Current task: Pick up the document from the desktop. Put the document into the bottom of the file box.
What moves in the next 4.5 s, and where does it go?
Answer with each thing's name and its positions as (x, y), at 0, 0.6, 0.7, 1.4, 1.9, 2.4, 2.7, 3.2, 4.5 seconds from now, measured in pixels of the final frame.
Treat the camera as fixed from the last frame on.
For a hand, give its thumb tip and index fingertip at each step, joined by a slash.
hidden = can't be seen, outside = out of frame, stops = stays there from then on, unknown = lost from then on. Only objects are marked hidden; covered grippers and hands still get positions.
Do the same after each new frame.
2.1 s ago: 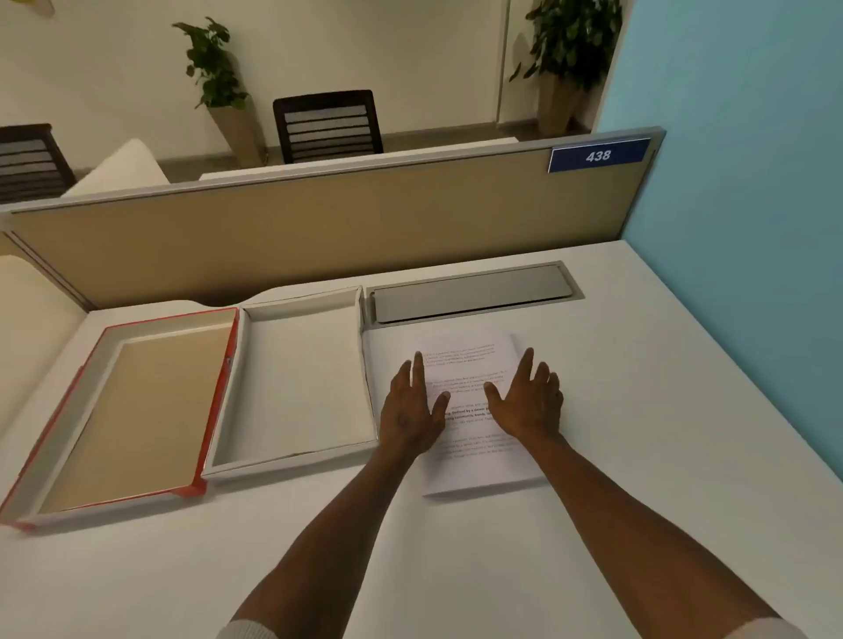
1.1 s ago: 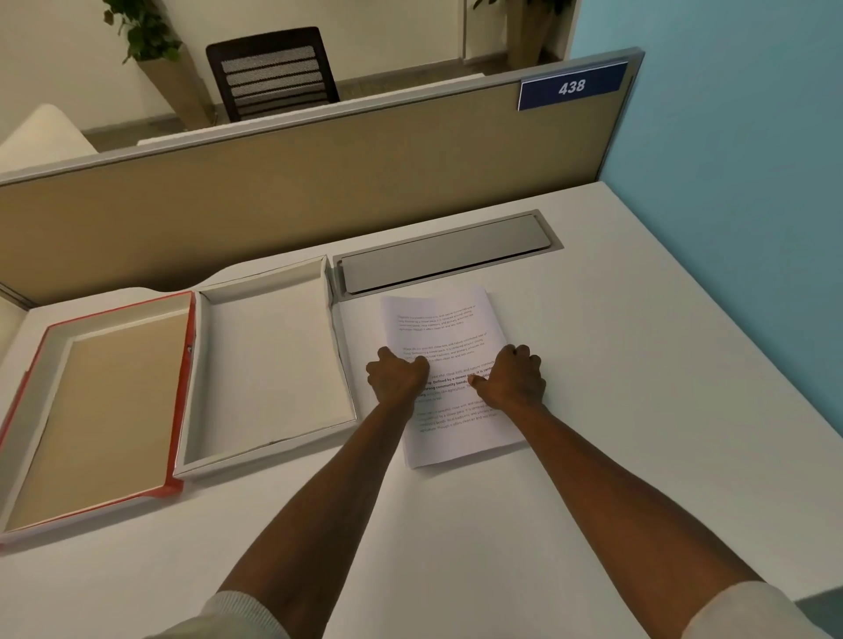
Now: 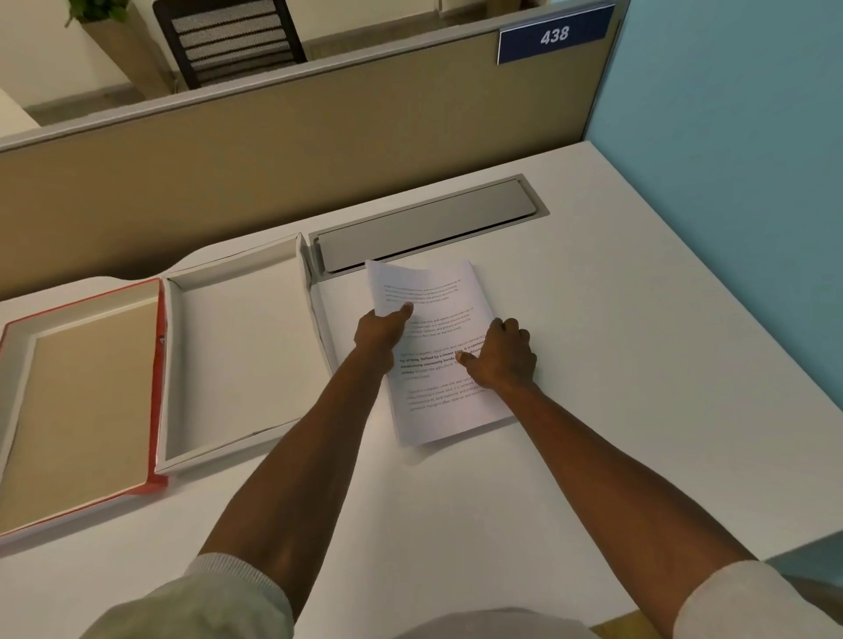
stack of printed white paper: (436, 350) (451, 339) (448, 329) (449, 365) (442, 365) (309, 437) (179, 412) (176, 340) (163, 354)
left hand: (408, 305)/(396, 315) (409, 318)/(404, 308) (407, 318)/(395, 304) (403, 379)/(387, 351) (395, 398)/(391, 368) (279, 431)/(272, 413) (183, 404)/(186, 396) (183, 337)/(183, 341) (218, 370)/(214, 364)
right hand: (457, 355)/(495, 329) (488, 287)/(500, 286) (492, 290)/(503, 283) (484, 368)/(508, 329) (486, 375)/(508, 341) (380, 405)/(393, 388) (275, 369)/(296, 364) (276, 324)/(286, 323) (250, 373)/(266, 345)

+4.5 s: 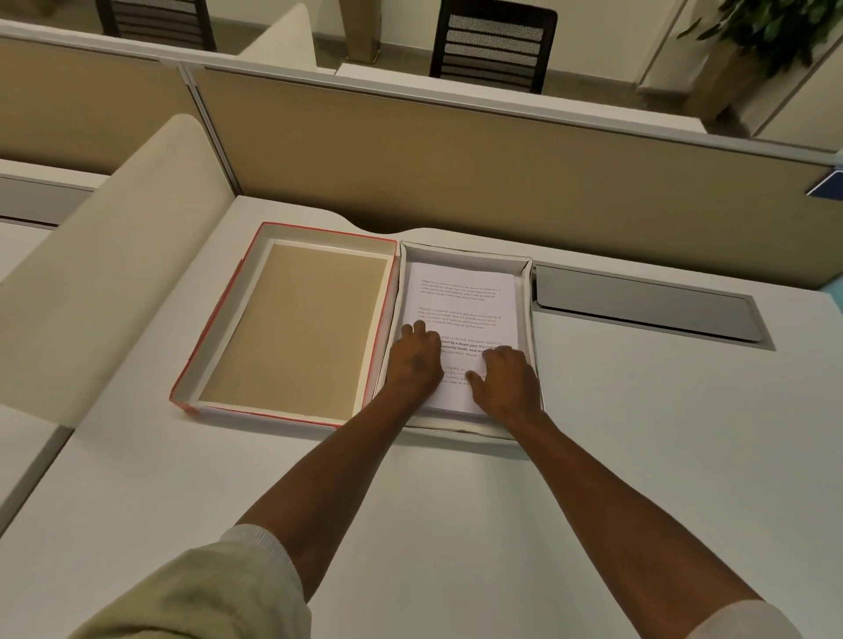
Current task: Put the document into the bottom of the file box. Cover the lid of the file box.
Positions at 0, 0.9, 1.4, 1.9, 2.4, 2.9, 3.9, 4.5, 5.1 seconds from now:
stack of printed white paper: (460, 336) (425, 362) (425, 362) (425, 362) (425, 362) (425, 362) hidden hidden hidden
orange-edged file box lid: (298, 323) (298, 323) (300, 330) (288, 313) (319, 307) (341, 247) (467, 348) (482, 322) (468, 333)
left hand: (436, 353)/(430, 345) (294, 363)/(271, 337) (190, 394)/(188, 367) (167, 354)/(169, 322) (244, 340)/(230, 312) (264, 338)/(284, 342) (399, 396)/(360, 342) (432, 357)/(386, 313) (421, 370)/(379, 330)
right hand: (469, 372)/(485, 352) (352, 420)/(357, 385) (346, 427)/(358, 390) (268, 267)/(276, 286) (264, 235)/(277, 237) (334, 202)/(340, 204) (536, 388)/(555, 371) (538, 353)/(556, 342) (525, 366)/(545, 351)

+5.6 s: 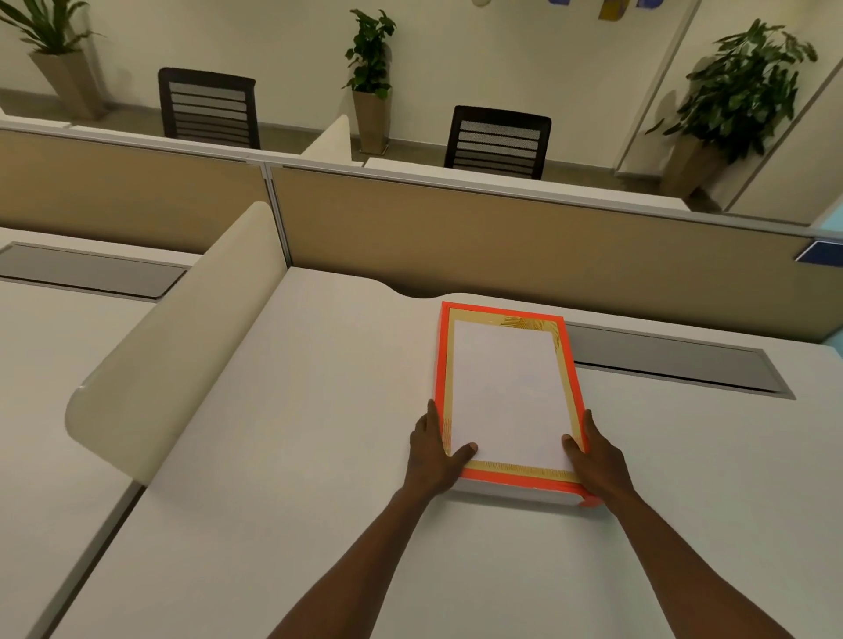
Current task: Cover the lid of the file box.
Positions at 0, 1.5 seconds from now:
left hand: (477, 444)/(427, 400) (496, 491)/(458, 405)
right hand: (565, 435)/(589, 410) (546, 454)/(588, 430)

